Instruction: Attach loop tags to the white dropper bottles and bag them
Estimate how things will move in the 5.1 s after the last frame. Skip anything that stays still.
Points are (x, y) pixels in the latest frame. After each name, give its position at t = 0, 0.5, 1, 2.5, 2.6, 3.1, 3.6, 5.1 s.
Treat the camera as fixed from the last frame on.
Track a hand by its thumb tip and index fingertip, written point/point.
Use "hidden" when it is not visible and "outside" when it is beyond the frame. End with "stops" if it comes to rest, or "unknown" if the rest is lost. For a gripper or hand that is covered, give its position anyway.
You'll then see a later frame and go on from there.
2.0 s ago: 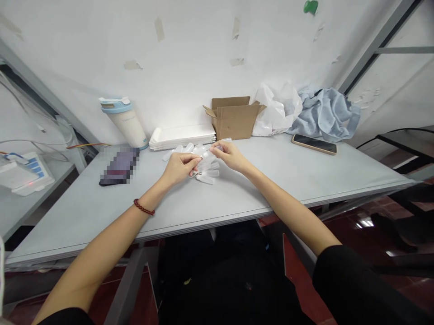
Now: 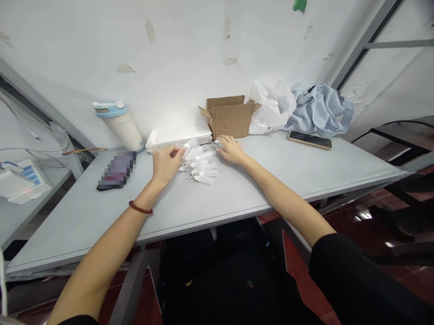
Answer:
left hand: (185, 149)/(184, 157) (183, 147)/(181, 161) (183, 147)/(183, 160) (181, 147)/(182, 159) (183, 148)/(184, 158) (195, 152)/(193, 165) (197, 156)/(198, 161) (201, 157)/(199, 161)
right hand: (217, 150)/(215, 140) (218, 152)/(216, 140) (221, 149)/(219, 140) (221, 138)/(219, 139) (217, 137)/(215, 140) (208, 142)/(214, 151) (205, 141)/(214, 152) (205, 140)/(213, 152)

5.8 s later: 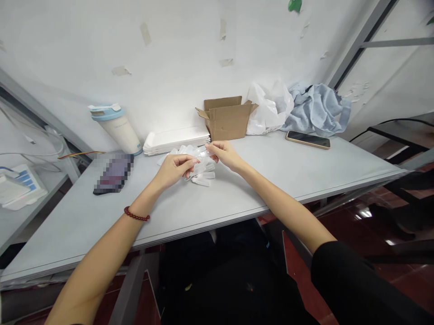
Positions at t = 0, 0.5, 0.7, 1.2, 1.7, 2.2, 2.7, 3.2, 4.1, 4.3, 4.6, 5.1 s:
white dropper bottle with loop tag: (203, 153) (203, 157) (203, 160) (202, 161) (204, 158) (203, 157) (203, 156) (193, 144) hidden hidden hidden hidden
left hand: (199, 161)/(198, 167) (200, 166)/(200, 172) (201, 168)/(198, 176) (201, 169)/(197, 178) (201, 165)/(202, 166) (199, 163)/(199, 167) (198, 163)/(197, 171) (185, 155)/(186, 161) unknown
right hand: (203, 145)/(213, 155) (204, 150)/(211, 158) (204, 152)/(210, 158) (203, 154)/(207, 160) (204, 150)/(208, 156) (205, 148)/(210, 155) (203, 145)/(211, 153) (220, 135)/(223, 142) unknown

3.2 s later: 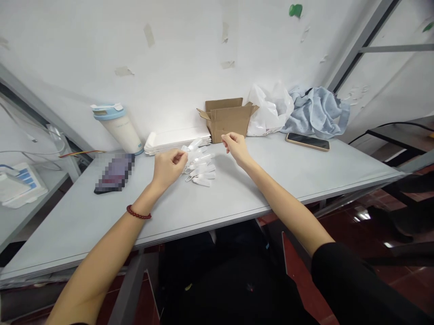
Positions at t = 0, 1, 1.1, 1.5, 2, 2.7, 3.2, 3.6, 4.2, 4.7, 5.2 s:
white bubble mailer: (178, 137) (178, 137) (178, 137) (178, 137) (178, 137) (181, 135) (178, 134) (206, 151) (210, 149) (214, 160) (237, 145)

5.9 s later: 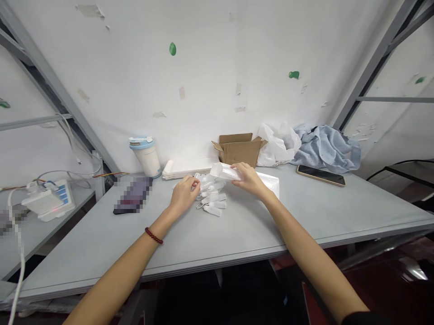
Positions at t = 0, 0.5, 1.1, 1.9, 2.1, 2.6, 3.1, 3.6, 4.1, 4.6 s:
white bubble mailer: (247, 180) (238, 182) (243, 178) (241, 179) (242, 179) (241, 181) (237, 186) (244, 178) (244, 178) (243, 184)
white dropper bottle with loop tag: hidden hidden (191, 182) (192, 183) (193, 185) (193, 170) (206, 184) hidden hidden hidden
left hand: (198, 183)/(199, 186) (196, 178)/(197, 180) (197, 186)/(189, 194) (195, 191)/(188, 197) (196, 192)/(190, 195) (186, 172)/(184, 176) (203, 185)/(202, 188) (198, 180)/(199, 184) (196, 185)/(192, 186) (189, 173)/(187, 178)
right hand: (233, 181)/(230, 170) (226, 187)/(222, 175) (229, 180)/(227, 168) (228, 181)/(225, 171) (228, 182)/(225, 171) (228, 183)/(224, 172) (222, 189)/(217, 179) (228, 179)/(226, 168) (229, 179)/(226, 168) (226, 185)/(222, 173)

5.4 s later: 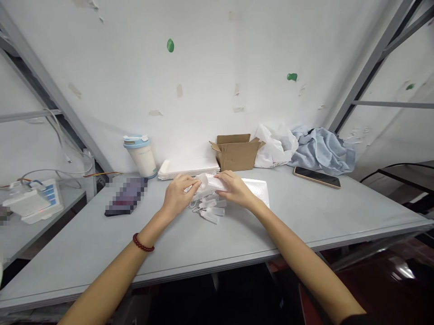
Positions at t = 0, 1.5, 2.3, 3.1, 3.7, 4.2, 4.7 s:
white bubble mailer: (235, 189) (233, 187) (241, 185) (263, 171) (253, 178) (251, 182) (247, 180)
left hand: (199, 182)/(202, 186) (199, 181)/(198, 186) (213, 183)/(218, 176) (238, 172)/(239, 176) (234, 181)/(234, 184) (228, 183)/(231, 183) (221, 183)/(221, 184)
right hand: (217, 191)/(212, 180) (216, 191)/(212, 177) (224, 183)/(216, 182) (235, 159)/(232, 153) (231, 166)/(226, 164) (244, 194)/(239, 175) (240, 189)/(235, 175)

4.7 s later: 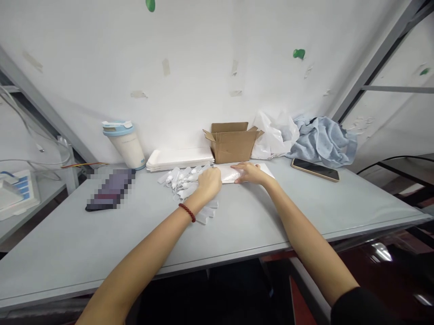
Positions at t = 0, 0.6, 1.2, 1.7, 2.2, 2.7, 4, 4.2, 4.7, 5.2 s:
white bubble mailer: (242, 172) (241, 172) (240, 171) (254, 177) stops
white bubble mailer: (180, 156) (180, 156) (180, 155) (203, 166) (214, 160) (227, 173) (234, 176) (234, 175) (234, 175) (239, 173)
white dropper bottle with loop tag: hidden hidden hidden hidden hidden hidden (191, 181) (182, 162) (203, 170) hidden
left hand: (214, 175)/(215, 176) (188, 161)/(190, 161) (183, 159)/(188, 159) (206, 172)/(210, 172) (185, 163)/(186, 158) (206, 176)/(206, 171) (194, 186)/(189, 187) (186, 159)/(182, 163) (201, 171)/(204, 172) (206, 205)/(209, 200)
right hand: (235, 182)/(230, 167) (244, 178)/(232, 170) (241, 178)/(231, 169) (216, 173)/(211, 160) (224, 166)/(215, 153) (208, 182)/(212, 152) (219, 179)/(214, 161) (219, 179)/(215, 161) (217, 177)/(215, 161) (223, 173)/(221, 157)

